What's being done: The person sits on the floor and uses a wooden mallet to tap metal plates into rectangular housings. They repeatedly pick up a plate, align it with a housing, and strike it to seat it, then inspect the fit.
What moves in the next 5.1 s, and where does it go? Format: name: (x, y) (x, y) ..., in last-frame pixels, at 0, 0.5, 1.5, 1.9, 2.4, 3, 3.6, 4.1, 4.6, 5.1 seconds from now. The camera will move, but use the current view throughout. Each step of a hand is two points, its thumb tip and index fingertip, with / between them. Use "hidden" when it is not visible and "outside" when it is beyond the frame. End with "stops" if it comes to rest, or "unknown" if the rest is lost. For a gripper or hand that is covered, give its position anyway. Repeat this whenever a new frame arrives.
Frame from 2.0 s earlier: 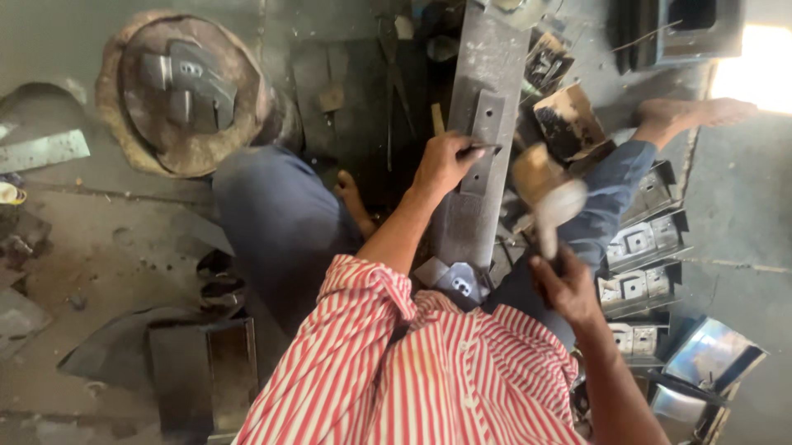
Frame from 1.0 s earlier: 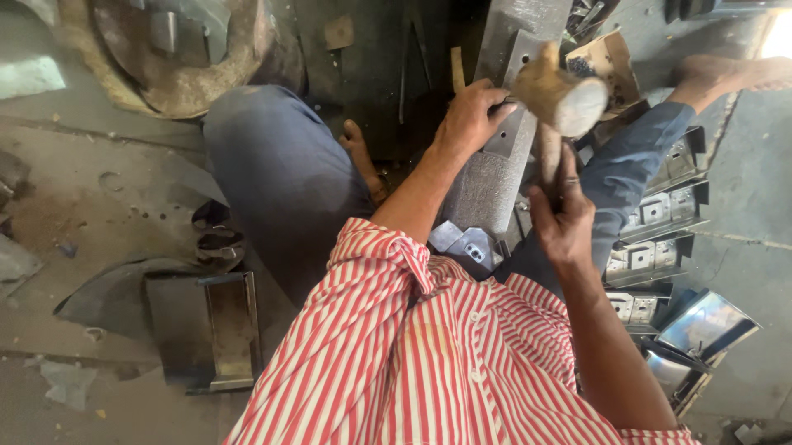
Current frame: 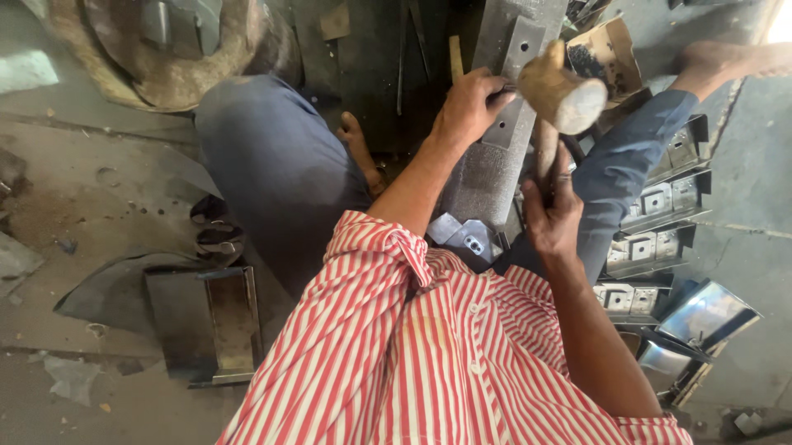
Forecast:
wooden mallet: (557, 111) (553, 112) (501, 196) stops
small folded metal piece: (505, 90) (505, 88) (536, 56) (586, 102) (620, 155) (619, 154) (616, 154) (612, 154) (612, 154) (605, 152)
slotted metal plate with tab: (465, 236) (465, 236) (475, 246) (562, 217) (578, 206) (582, 206) (574, 204) stops
left hand: (517, 97)/(513, 85) (515, 97)/(511, 82) (519, 46)/(544, 47) (571, 95)/(599, 80) (609, 140)/(635, 132) (608, 136)/(632, 131) (605, 144)/(630, 136) (598, 147)/(623, 134) (597, 143)/(624, 136) (590, 144)/(614, 137)
right hand: (534, 182)/(568, 142) (529, 183)/(561, 144) (483, 258)/(497, 223) (571, 233)/(557, 234) (595, 197)/(570, 206) (599, 198)/(572, 204) (590, 199)/(566, 207) (592, 197)/(568, 206) (594, 194)/(569, 201) (593, 193)/(567, 198)

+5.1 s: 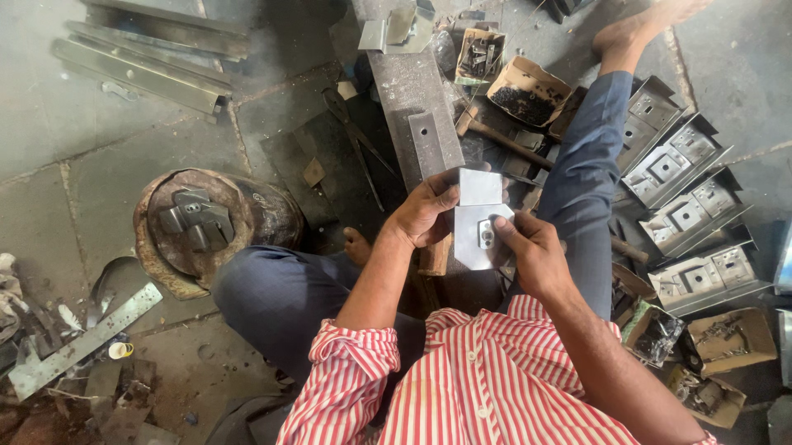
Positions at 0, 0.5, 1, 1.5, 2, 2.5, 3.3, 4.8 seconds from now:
wooden mallet: (434, 257) (434, 257) (434, 257) (434, 257) (434, 257) (434, 257) (434, 257) (481, 126)
small folded metal piece: (480, 188) (481, 187) (490, 179) (523, 61) (494, 25) hidden hidden hidden
slotted metal plate with tab: (481, 235) (484, 232) (503, 164) (529, 40) (486, 11) (471, 15) (437, 23) (437, 23)
small brass-tinted metal piece: (400, 26) (400, 26) (400, 26) (400, 26) (400, 26) (400, 26) (419, 161) (428, 167)
left hand: (459, 190)/(484, 173) (450, 186)/(477, 165) (492, 177)/(480, 154) (450, 188)/(396, 156) (446, 243)/(389, 211) (452, 213)/(400, 188) (412, 163)/(401, 147) (427, 170)/(415, 161)
right hand: (500, 219)/(491, 230) (502, 223)/(499, 229) (500, 188)/(506, 176) (528, 56)/(547, 47) (500, 21)/(511, 16) (425, 54)/(431, 31) (444, 166)/(455, 155) (498, 206)/(508, 202)

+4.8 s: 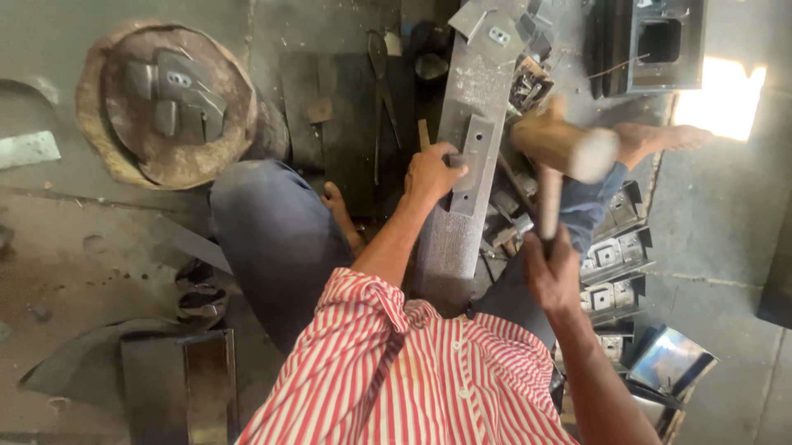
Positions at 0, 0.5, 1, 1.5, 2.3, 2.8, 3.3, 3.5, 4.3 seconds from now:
wooden mallet: (559, 161) (543, 218) (565, 187) (572, 169) (556, 129) (560, 132) (557, 134) (557, 137) (577, 185)
small brass-tinted metal piece: (459, 166) (458, 162) (464, 171) (473, 172) (473, 171) (474, 171) (474, 171) (472, 169) (458, 166)
left hand: (464, 170)/(454, 155) (462, 169)/(452, 160) (470, 170)/(465, 163) (474, 192)/(479, 163) (471, 189)/(484, 149) (473, 189)/(484, 150) (472, 188)/(482, 152) (471, 189)/(477, 155) (464, 179)/(461, 159)
right hand: (529, 238)/(534, 237) (517, 263)/(522, 255) (519, 243)/(521, 255) (515, 226)/(522, 234) (491, 190)/(504, 188) (490, 190)/(504, 189) (487, 191)/(503, 188) (493, 196)/(503, 197) (518, 230)/(516, 233)

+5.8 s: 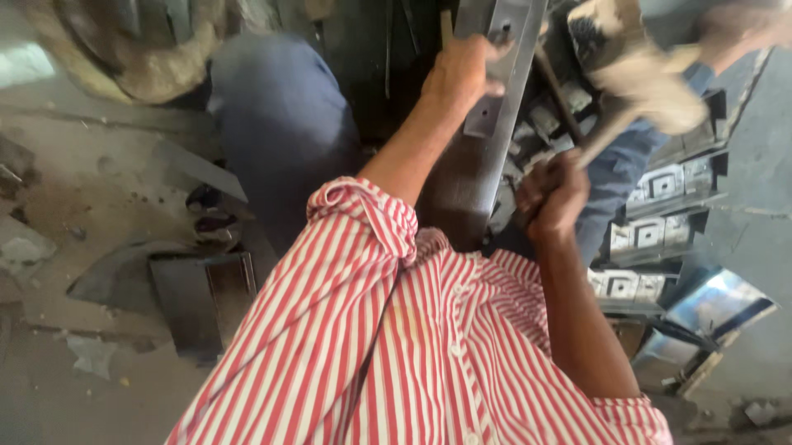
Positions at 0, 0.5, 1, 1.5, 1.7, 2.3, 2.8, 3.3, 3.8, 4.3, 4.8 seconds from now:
wooden mallet: (635, 101) (639, 90) (631, 97) (577, 101) (545, 117) (630, 146) (613, 153) (602, 136) (594, 93) (580, 87) (649, 77)
small brass-tinted metal piece: (497, 64) (497, 66) (494, 66) (486, 65) (482, 70) (509, 76) (520, 49) (519, 47) (518, 43) (515, 47) (512, 41)
left hand: (502, 82)/(496, 51) (492, 93)/(498, 47) (493, 93)/(504, 39) (491, 91)/(502, 38) (490, 98)/(499, 47) (510, 101)/(514, 61) (516, 42)/(525, 26) (527, 49)/(527, 31) (523, 46)/(518, 24) (523, 46)/(516, 25) (518, 45)/(515, 32)
right hand: (562, 157)/(548, 179) (563, 145)/(552, 167) (559, 149)/(549, 166) (540, 163)/(538, 179) (526, 174)/(523, 190) (570, 196)/(566, 211) (561, 204)/(556, 219) (553, 197)/(552, 210) (545, 153)/(542, 162) (538, 146)/(546, 146) (561, 140)/(556, 149)

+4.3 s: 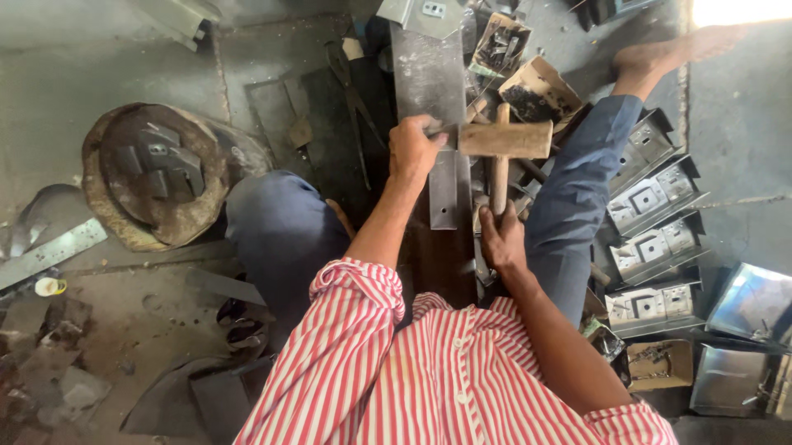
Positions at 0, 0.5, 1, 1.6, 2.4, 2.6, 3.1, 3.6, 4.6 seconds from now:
wooden mallet: (502, 152) (552, 133) (496, 139) (489, 140) (491, 147) (486, 139) (483, 130) (488, 147) (508, 196)
small brass-tinted metal piece: (442, 136) (438, 133) (433, 136) (426, 136) (422, 135) (426, 132) (423, 134) (423, 135) (404, 155)
left hand: (447, 134)/(438, 120) (443, 135)/(438, 126) (441, 135)/(434, 124) (435, 133)/(426, 123) (433, 131)/(424, 119) (434, 132)/(426, 122) (430, 135)/(424, 126) (432, 137)/(423, 126) (404, 150)/(394, 138)
right hand: (486, 205)/(494, 203) (502, 196)/(503, 203) (488, 188)/(490, 200) (485, 191)/(488, 206) (481, 195)/(485, 216) (482, 190)/(486, 207) (483, 183)/(488, 203) (486, 200)/(493, 217) (502, 251)/(507, 259)

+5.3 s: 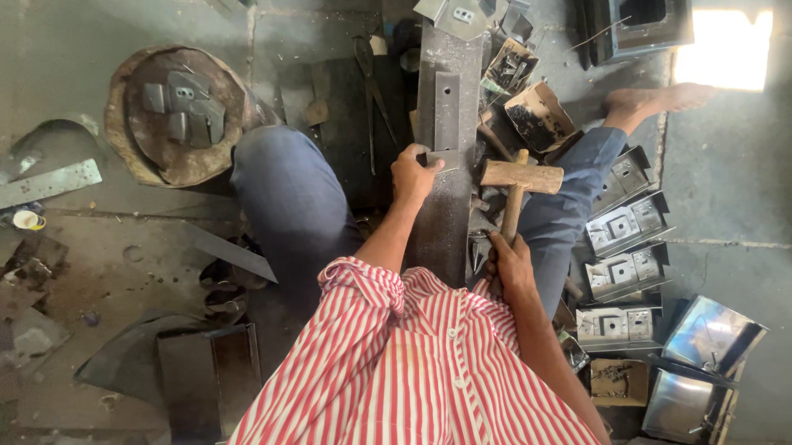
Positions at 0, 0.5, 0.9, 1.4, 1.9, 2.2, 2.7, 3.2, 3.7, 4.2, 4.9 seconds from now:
wooden mallet: (519, 189) (512, 187) (507, 187) (507, 185) (498, 170) (534, 166) (530, 164) (494, 176) (521, 166) (546, 161) (536, 189)
left hand: (441, 163)/(426, 152) (443, 161)/(428, 149) (443, 160)/(429, 150) (443, 161)/(431, 151) (445, 164)/(433, 156) (445, 164)/(431, 156) (442, 164)/(428, 157) (444, 163)/(428, 154) (440, 167)/(425, 158) (443, 167)/(427, 157) (447, 168)/(443, 152)
right hand: (493, 234)/(497, 242) (489, 233)/(493, 241) (484, 232)/(489, 240) (484, 233)/(489, 241) (485, 221)/(494, 219) (494, 218)/(499, 217) (497, 213)/(497, 225) (484, 229)/(490, 230) (485, 228)/(492, 228) (487, 229)/(491, 234) (503, 243)/(515, 245)

